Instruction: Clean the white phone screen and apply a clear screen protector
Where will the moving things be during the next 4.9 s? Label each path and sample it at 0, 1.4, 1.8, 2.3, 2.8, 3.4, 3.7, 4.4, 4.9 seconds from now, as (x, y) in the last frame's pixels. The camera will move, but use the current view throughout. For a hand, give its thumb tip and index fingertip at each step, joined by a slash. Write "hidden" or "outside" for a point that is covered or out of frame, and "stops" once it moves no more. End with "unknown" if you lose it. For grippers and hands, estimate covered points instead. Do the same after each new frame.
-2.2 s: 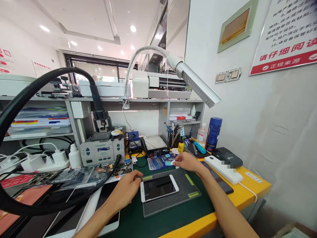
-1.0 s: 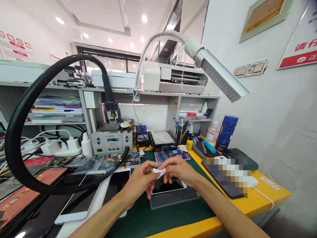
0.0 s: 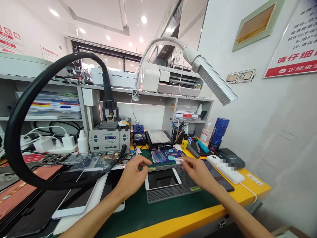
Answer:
white cleaning wipe: (181, 161) hidden (168, 170) (156, 170) (159, 173) (158, 174) (156, 173) (143, 173) (145, 177)
left hand: (147, 166)/(151, 166) (148, 191)/(151, 168) (148, 191)/(151, 167) (148, 191)/(150, 166) (148, 192)/(149, 166) (148, 191)/(149, 166) (147, 191)/(149, 168) (143, 191)/(148, 168) (145, 190)/(148, 165)

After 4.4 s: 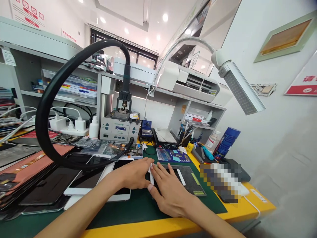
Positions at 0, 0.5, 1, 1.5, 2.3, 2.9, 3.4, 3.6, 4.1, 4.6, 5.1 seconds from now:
white cleaning wipe: (151, 168) (153, 172) (168, 171) (178, 172) (169, 174) (152, 171) (153, 177) (159, 176) (176, 173) (181, 175) (178, 174)
right hand: (150, 187)/(149, 167) (151, 195)/(151, 172) (167, 195)/(166, 172) (178, 195)/(177, 173) (169, 201)/(167, 174) (148, 199)/(149, 171) (153, 204)/(151, 179) (160, 198)/(157, 177) (177, 193)/(175, 173) (181, 194)/(177, 175) (177, 191)/(174, 173)

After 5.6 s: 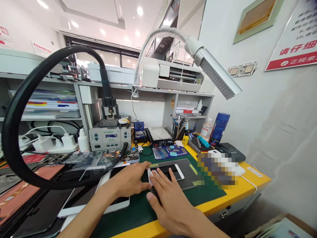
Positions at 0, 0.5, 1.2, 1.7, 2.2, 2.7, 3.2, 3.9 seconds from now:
white cleaning wipe: (150, 175) (149, 183) (178, 177) (176, 165) (166, 165) (151, 170) (147, 179) (169, 175)
right hand: (150, 194)/(148, 176) (149, 206)/(146, 185) (182, 194)/(175, 175) (176, 178)/(174, 163) (163, 179)/(164, 165) (151, 181)/(149, 168) (145, 200)/(145, 179) (172, 192)/(168, 174)

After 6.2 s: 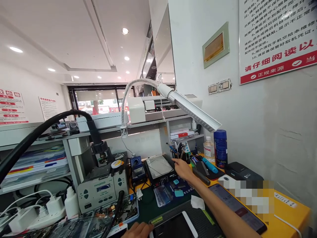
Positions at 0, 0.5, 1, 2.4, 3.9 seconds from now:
clear glass screen protector: (169, 161) (169, 160) hidden (160, 198) (160, 215)
clear backing film with printed label: hidden hidden hidden (160, 198) (161, 219)

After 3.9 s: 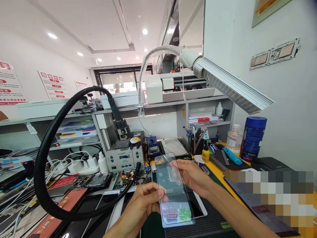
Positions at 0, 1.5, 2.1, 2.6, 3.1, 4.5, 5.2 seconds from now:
clear glass screen protector: (172, 190) (180, 194) (165, 182) (164, 178) (184, 161) (182, 203) (182, 203)
clear backing film with printed label: (173, 193) (178, 190) (150, 176) (144, 174) (124, 179) hidden hidden
left hand: (165, 189)/(165, 196) (173, 198)/(173, 205) (158, 178)/(160, 186) (149, 174)/(152, 177) (121, 174)/(120, 175) (168, 203)/(167, 192) (168, 202)/(166, 191)
right hand: (173, 162)/(173, 167) (163, 173)/(166, 182) (171, 172)/(171, 172) (175, 166)/(173, 166) (186, 161)/(183, 162) (189, 188)/(185, 187) (199, 195)/(200, 194)

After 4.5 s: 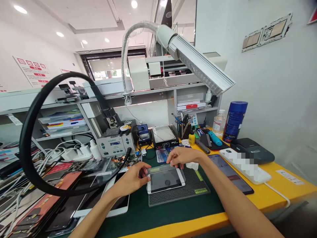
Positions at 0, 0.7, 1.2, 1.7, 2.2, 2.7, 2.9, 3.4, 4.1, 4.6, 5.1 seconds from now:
left hand: (152, 178)/(152, 170) (151, 177)/(152, 170) (151, 179)/(151, 168) (151, 180)/(151, 169) (151, 180)/(151, 168) (150, 175)/(150, 167) (148, 174)/(150, 167) (148, 172)/(150, 167) (149, 177)/(151, 169) (149, 179)/(151, 169) (150, 180)/(151, 169)
right hand: (171, 166)/(168, 165) (178, 170)/(180, 170) (179, 171)/(180, 170) (179, 171)/(180, 169) (179, 171)/(181, 169) (179, 170)/(180, 169) (179, 169)/(180, 168) (179, 169)/(180, 168) (179, 170)/(181, 169) stops

